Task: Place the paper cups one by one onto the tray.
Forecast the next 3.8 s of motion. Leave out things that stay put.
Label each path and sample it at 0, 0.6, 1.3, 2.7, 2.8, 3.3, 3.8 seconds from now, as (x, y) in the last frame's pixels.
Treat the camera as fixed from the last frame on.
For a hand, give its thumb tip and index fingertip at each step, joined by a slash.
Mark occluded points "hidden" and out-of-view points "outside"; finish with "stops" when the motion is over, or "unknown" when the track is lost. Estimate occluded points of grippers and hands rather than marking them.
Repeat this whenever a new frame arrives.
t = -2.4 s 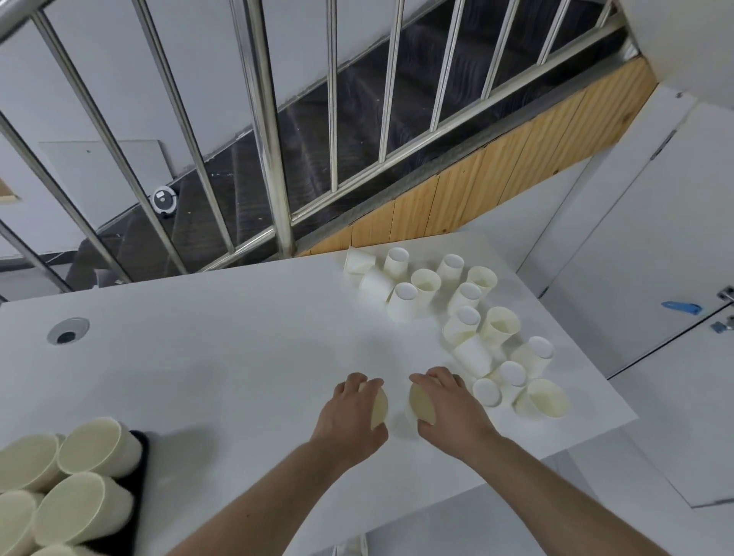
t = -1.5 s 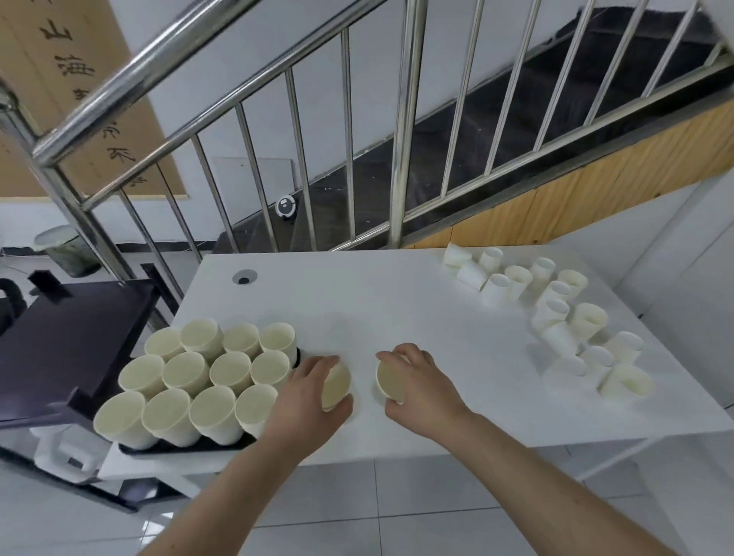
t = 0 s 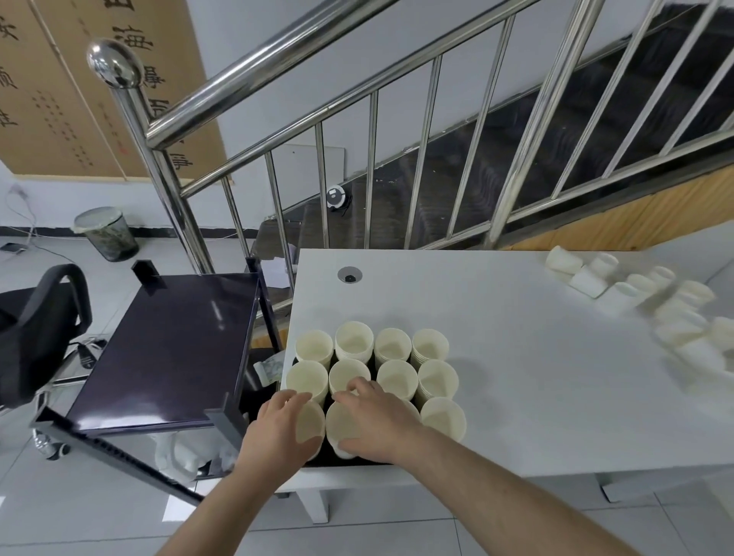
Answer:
white paper cup: (720, 390) (720, 390) (720, 390) (714, 391) (712, 392) (718, 354) (678, 373)
left hand: (321, 431)/(310, 385) (326, 429)/(313, 387) (560, 432)/(545, 394) (708, 371)/(694, 348) (710, 375)/(694, 351) outside/(715, 317) (703, 382)/(693, 346)
right hand: (344, 438)/(336, 394) (345, 438)/(340, 397) (597, 429)/(581, 384) outside/(716, 365) outside/(711, 365) outside/(726, 345) outside

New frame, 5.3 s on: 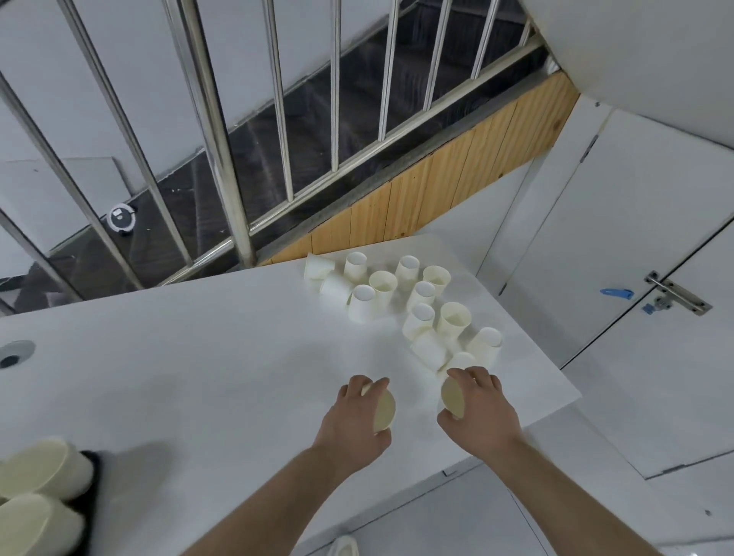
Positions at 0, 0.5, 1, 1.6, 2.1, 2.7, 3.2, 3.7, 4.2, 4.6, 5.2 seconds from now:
white paper cup: (378, 409) (263, 530) outside outside outside outside outside stops
white paper cup: (455, 397) (360, 471) outside outside outside outside outside outside hidden hidden hidden
left hand: (387, 423)/(386, 373) (272, 554)/(263, 474) outside outside outside outside outside (248, 539)/(250, 477) (307, 389)/(302, 356) (319, 332)/(315, 308) (322, 322)/(317, 302)
right hand: (446, 406)/(453, 366) (346, 495)/(350, 434) outside/(117, 521) outside outside outside outside/(45, 541) (302, 513)/(303, 449) (351, 388)/(350, 352) (357, 327)/(355, 299) (355, 301)/(353, 286)

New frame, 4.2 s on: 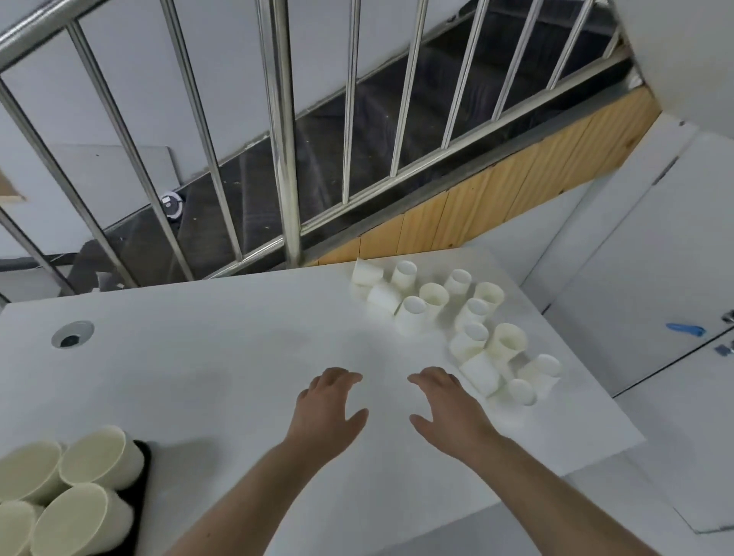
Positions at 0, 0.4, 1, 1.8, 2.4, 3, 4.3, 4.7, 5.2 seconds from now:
white paper cup: (411, 314) (411, 314) (406, 315) (380, 310) (340, 332) (342, 329) (340, 338) (320, 401) (209, 470)
white paper cup: (384, 299) (384, 299) (384, 299) (384, 299) (382, 294) (378, 305) (378, 328) (375, 371) (288, 433)
left hand: (366, 404)/(361, 368) (376, 343)/(371, 317) (375, 332)/(370, 310) (389, 303)/(371, 278) (344, 335)/(341, 304) (346, 332)/(344, 301) (345, 344)/(342, 306) (326, 410)/(319, 357) (223, 482)/(207, 416)
right hand: (410, 407)/(408, 368) (412, 341)/(410, 311) (406, 312)/(404, 297) (402, 298)/(395, 301) (376, 305)/(387, 285) (369, 319)/(379, 295) (375, 330)/(358, 306) (374, 381)/(352, 349) (291, 450)/(255, 408)

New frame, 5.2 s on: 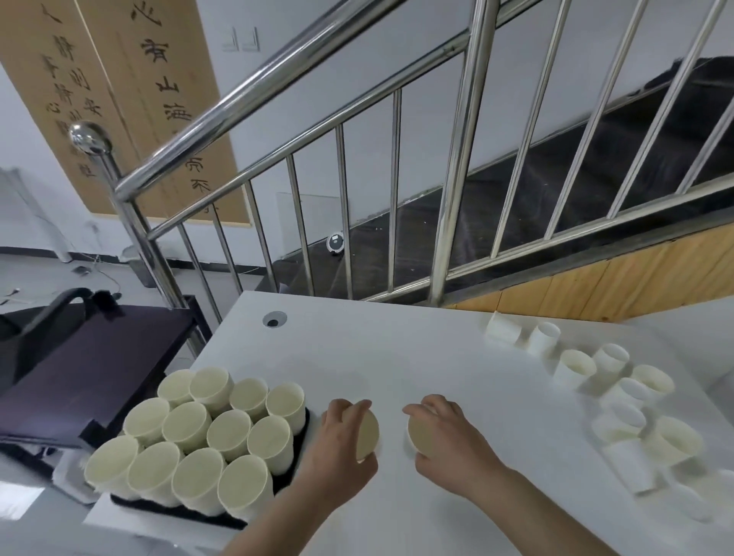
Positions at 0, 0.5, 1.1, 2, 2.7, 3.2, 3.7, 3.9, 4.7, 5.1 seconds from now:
white paper cup: (362, 434) (239, 403) (225, 421) (233, 430) (226, 432) (226, 432) hidden hidden hidden hidden
white paper cup: (422, 432) (299, 410) (266, 429) (275, 440) (269, 435) stops
left hand: (372, 446)/(370, 393) (244, 415)/(248, 367) (232, 424)/(242, 385) (236, 437)/(245, 403) (336, 440)/(340, 402) (480, 455)/(477, 414) (501, 392)/(496, 364) (497, 368)/(492, 344) (489, 328)/(485, 310) (505, 317)/(489, 296)
right hand: (426, 444)/(402, 400) (286, 419)/(284, 379) (246, 429)/(251, 392) (248, 440)/(265, 419) (347, 439)/(362, 406) (508, 457)/(517, 420) (519, 404)/(521, 379) (513, 376)/(515, 355) (503, 339)/(502, 316) (483, 337)/(494, 321)

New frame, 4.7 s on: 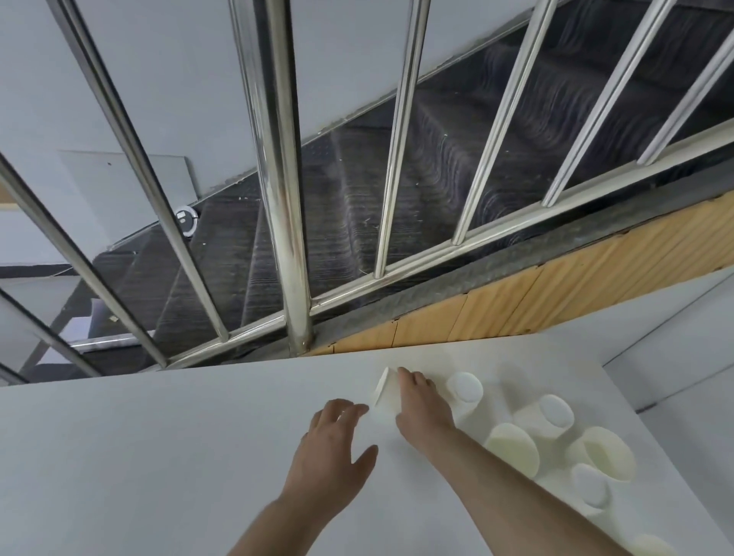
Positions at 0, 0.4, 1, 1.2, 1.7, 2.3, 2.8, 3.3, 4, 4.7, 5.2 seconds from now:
white paper cup: (392, 391) (384, 414) (356, 439) (356, 438) (348, 439) (337, 439) (358, 441) (358, 460) outside hidden hidden
white paper cup: (462, 394) (462, 394) (462, 394) (450, 403) (402, 408) (410, 420) (422, 429) (421, 448) outside hidden hidden
left hand: (377, 436)/(369, 393) (400, 414)/(374, 364) (371, 446)/(358, 395) (378, 448)/(360, 391) (409, 429)/(380, 366) (422, 443)/(404, 376) (364, 455)/(364, 402) (367, 470)/(366, 408) outside unknown
right hand: (404, 408)/(400, 365) (370, 441)/(386, 398) (441, 395)/(445, 361) (453, 400)/(445, 373) (426, 389)/(406, 383) (424, 410)/(414, 397) (421, 419)/(433, 393) (419, 460)/(407, 405) outside outside unknown

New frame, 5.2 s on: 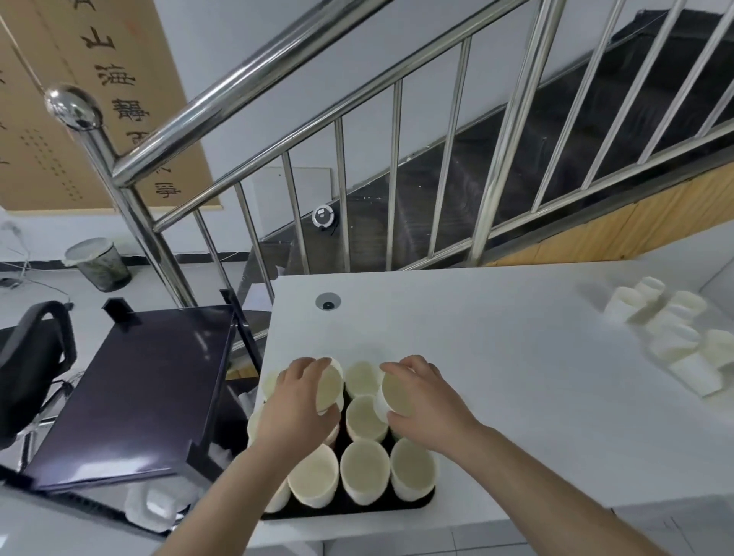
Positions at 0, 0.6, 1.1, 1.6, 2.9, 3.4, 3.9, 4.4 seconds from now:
white paper cup: (326, 387) (260, 410) (267, 421) (268, 422) hidden hidden hidden hidden
white paper cup: (397, 393) (305, 410) (298, 418) (299, 420) (401, 433) hidden hidden hidden
left hand: (333, 400)/(328, 351) (275, 417)/(266, 372) (284, 424)/(274, 383) (279, 424)/(273, 391) (656, 436)/(642, 399) (694, 386)/(679, 359) (683, 354)/(668, 334) (667, 317)/(654, 298)
right hand: (394, 405)/(381, 359) (309, 421)/(300, 376) (296, 435)/(303, 389) (303, 432)/(309, 398) (701, 446)/(695, 404) outside (731, 355)/(730, 333) (715, 347)/(718, 321)

